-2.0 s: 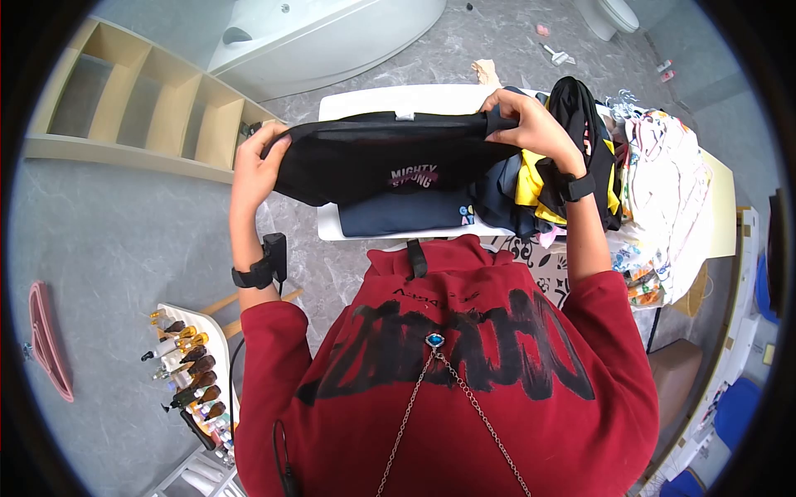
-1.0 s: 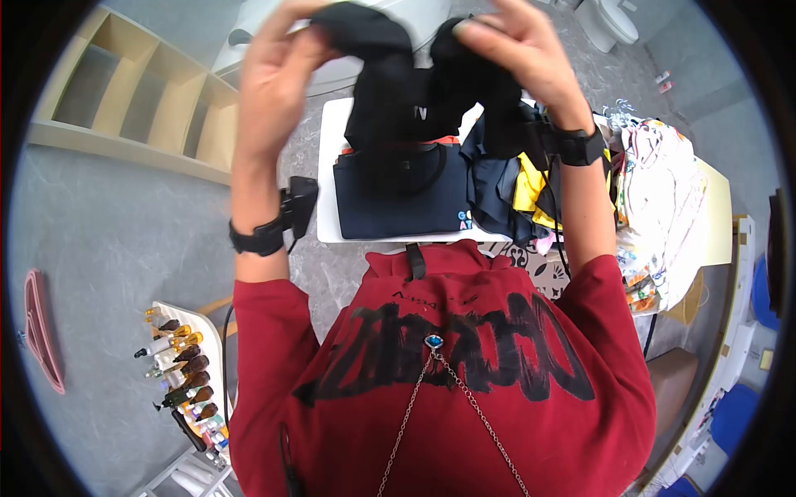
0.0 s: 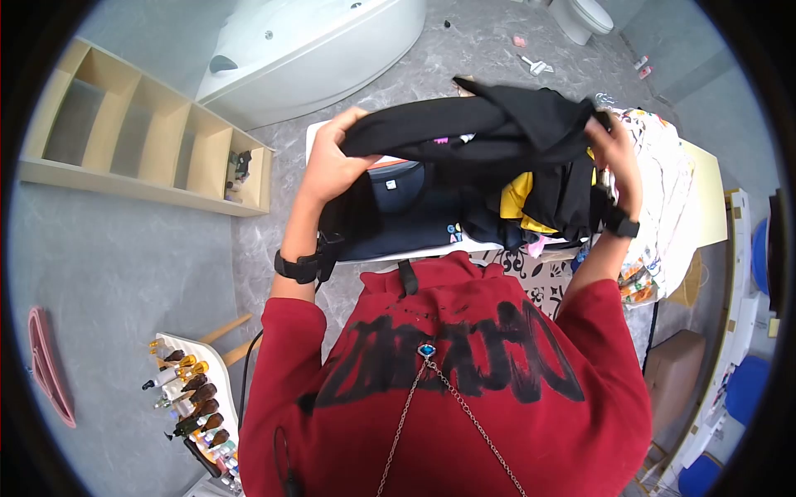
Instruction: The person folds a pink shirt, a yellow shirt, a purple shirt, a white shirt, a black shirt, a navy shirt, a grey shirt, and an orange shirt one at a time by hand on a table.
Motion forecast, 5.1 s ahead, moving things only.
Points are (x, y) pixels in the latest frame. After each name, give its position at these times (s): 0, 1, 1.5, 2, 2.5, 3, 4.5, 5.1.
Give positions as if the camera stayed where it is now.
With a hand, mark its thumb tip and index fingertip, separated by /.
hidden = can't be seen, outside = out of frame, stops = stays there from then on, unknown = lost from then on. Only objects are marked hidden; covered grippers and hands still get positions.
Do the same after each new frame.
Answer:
black printed T-shirt: (473, 130) (570, 164) (564, 159) (568, 167) stops
navy T-shirt with colorful logo: (404, 217) (404, 217) (404, 217) (390, 217) (359, 182) (410, 156) (479, 171) (604, 146)
left hand: (383, 154)/(381, 128) (493, 139)/(494, 83) (369, 203)/(366, 176) (342, 197)/(339, 185) (278, 181)/(279, 177) (242, 69)/(252, 42) (431, 99)/(439, 78) (483, 152)/(470, 99)
right hand: (584, 123)/(584, 113) (595, 174)/(598, 166) (586, 176)/(594, 168) (420, 203)/(417, 175) (436, 188)/(445, 178) (483, 81)/(482, 62) (429, 228)/(414, 184) (611, 172)/(613, 155)

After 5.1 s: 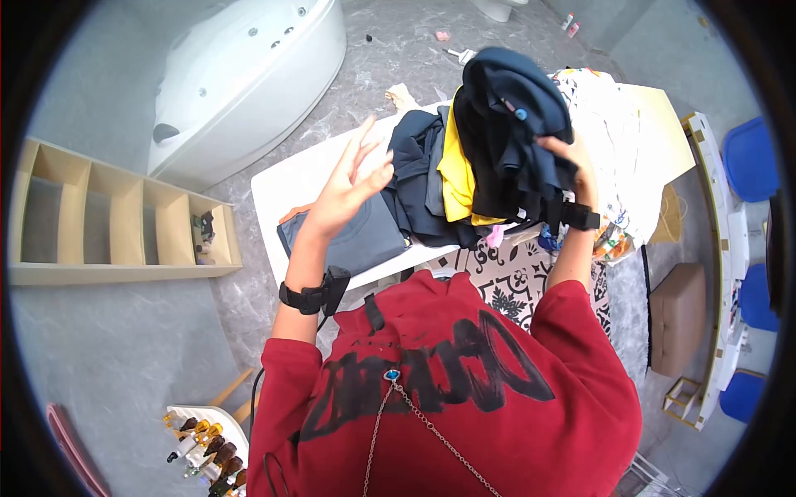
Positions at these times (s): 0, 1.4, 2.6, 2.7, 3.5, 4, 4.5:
navy T-shirt with colorful logo: (520, 122) (501, 153) stops
grey T-shirt: (354, 239) (332, 244) (288, 233) (288, 233) (236, 211) (246, 171) (303, 125)
left hand: (388, 172)/(369, 122) (291, 233)/(289, 227) (241, 245)/(225, 235) (243, 263)/(230, 244) (102, 219)/(107, 201) (162, 141)/(176, 93) (389, 201)/(356, 134)
right hand: (541, 143)/(541, 125) (377, 241)/(376, 234) (359, 175)/(357, 162) (361, 149)/(346, 137) (408, 158)/(406, 139) (265, 113)/(255, 46) (249, 96)/(236, 65)

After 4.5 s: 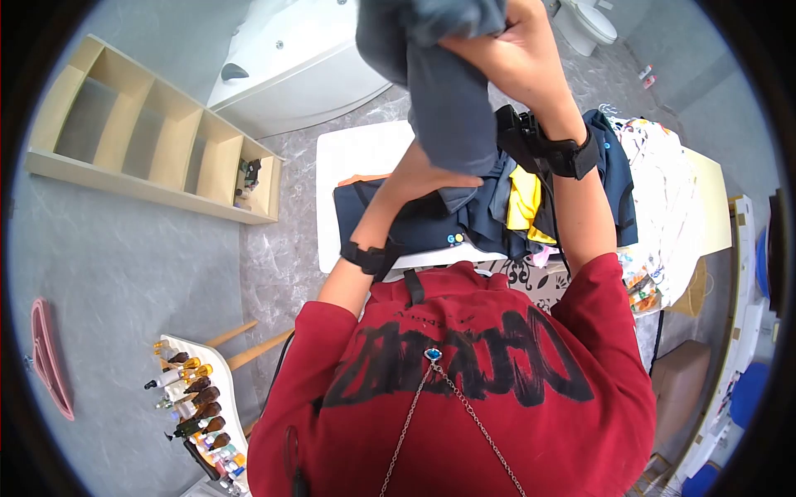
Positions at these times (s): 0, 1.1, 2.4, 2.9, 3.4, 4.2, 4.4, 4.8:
grey T-shirt: (442, 87) (414, 157) (503, 157) (490, 142) stops
navy T-shirt with colorful logo: (410, 224) (410, 224) (410, 224) (396, 215) (397, 207) (326, 190) (324, 191) (327, 138)
left hand: (478, 188)/(459, 117) (439, 139)/(444, 112) (414, 209)/(407, 187) (355, 214)/(349, 187) (353, 194)/(353, 188) (246, 162)/(242, 144) (235, 137)/(227, 129) (107, 151)/(96, 154)
right hand: (427, 36)/(422, 4) (535, 127)/(539, 62) (498, 193)/(498, 172) (440, 236)/(436, 223) (442, 220)/(433, 185) (413, 223)/(385, 185) (423, 267)/(405, 245) (505, 102)/(493, 74)

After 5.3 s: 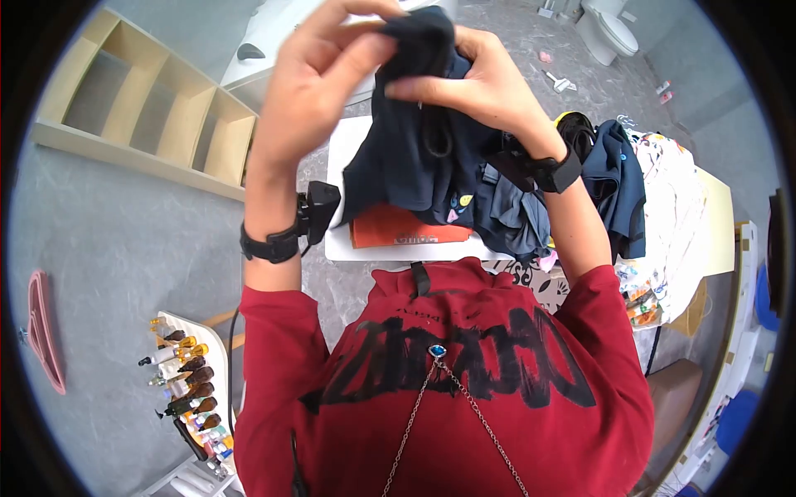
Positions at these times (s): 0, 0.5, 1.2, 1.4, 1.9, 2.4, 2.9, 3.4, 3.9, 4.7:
navy T-shirt with colorful logo: (417, 137) (467, 112) (433, 159) (447, 159) (550, 174) (540, 178) stops
orange T-shirt: (404, 227) (404, 227) (404, 227) (404, 227) (404, 227) (404, 227) (404, 227) (404, 227) (482, 191) (443, 203)
left hand: (379, 41)/(392, 12) (492, 228)/(498, 194) (455, 141)/(461, 88) (451, 97)/(457, 68) (530, 221)/(540, 177) (408, 203)/(403, 183) (365, 184)/(361, 165) (364, 181)/(362, 173) (369, 185)/(369, 177) (372, 197)/(369, 171)
right hand: (406, 88)/(398, 51) outside (401, 210)/(406, 133) (434, 206)/(434, 168) (557, 194)/(579, 157) (552, 195)/(560, 173) (436, 220)/(433, 211) (451, 223)/(449, 216) (447, 218)/(444, 211) (439, 203)/(438, 187)

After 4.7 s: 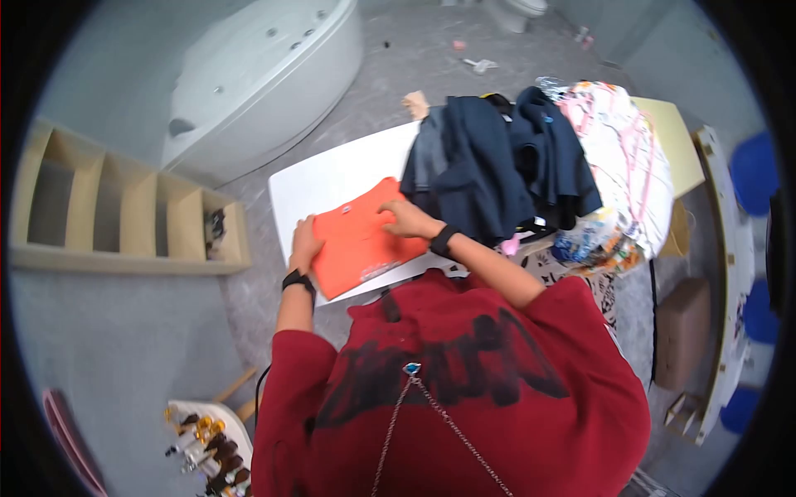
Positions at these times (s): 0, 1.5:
orange T-shirt: (364, 239) (289, 215)
left hand: (324, 239)/(313, 216) (177, 222)/(182, 222)
right hand: (384, 226)/(379, 211) (404, 174)/(416, 152)

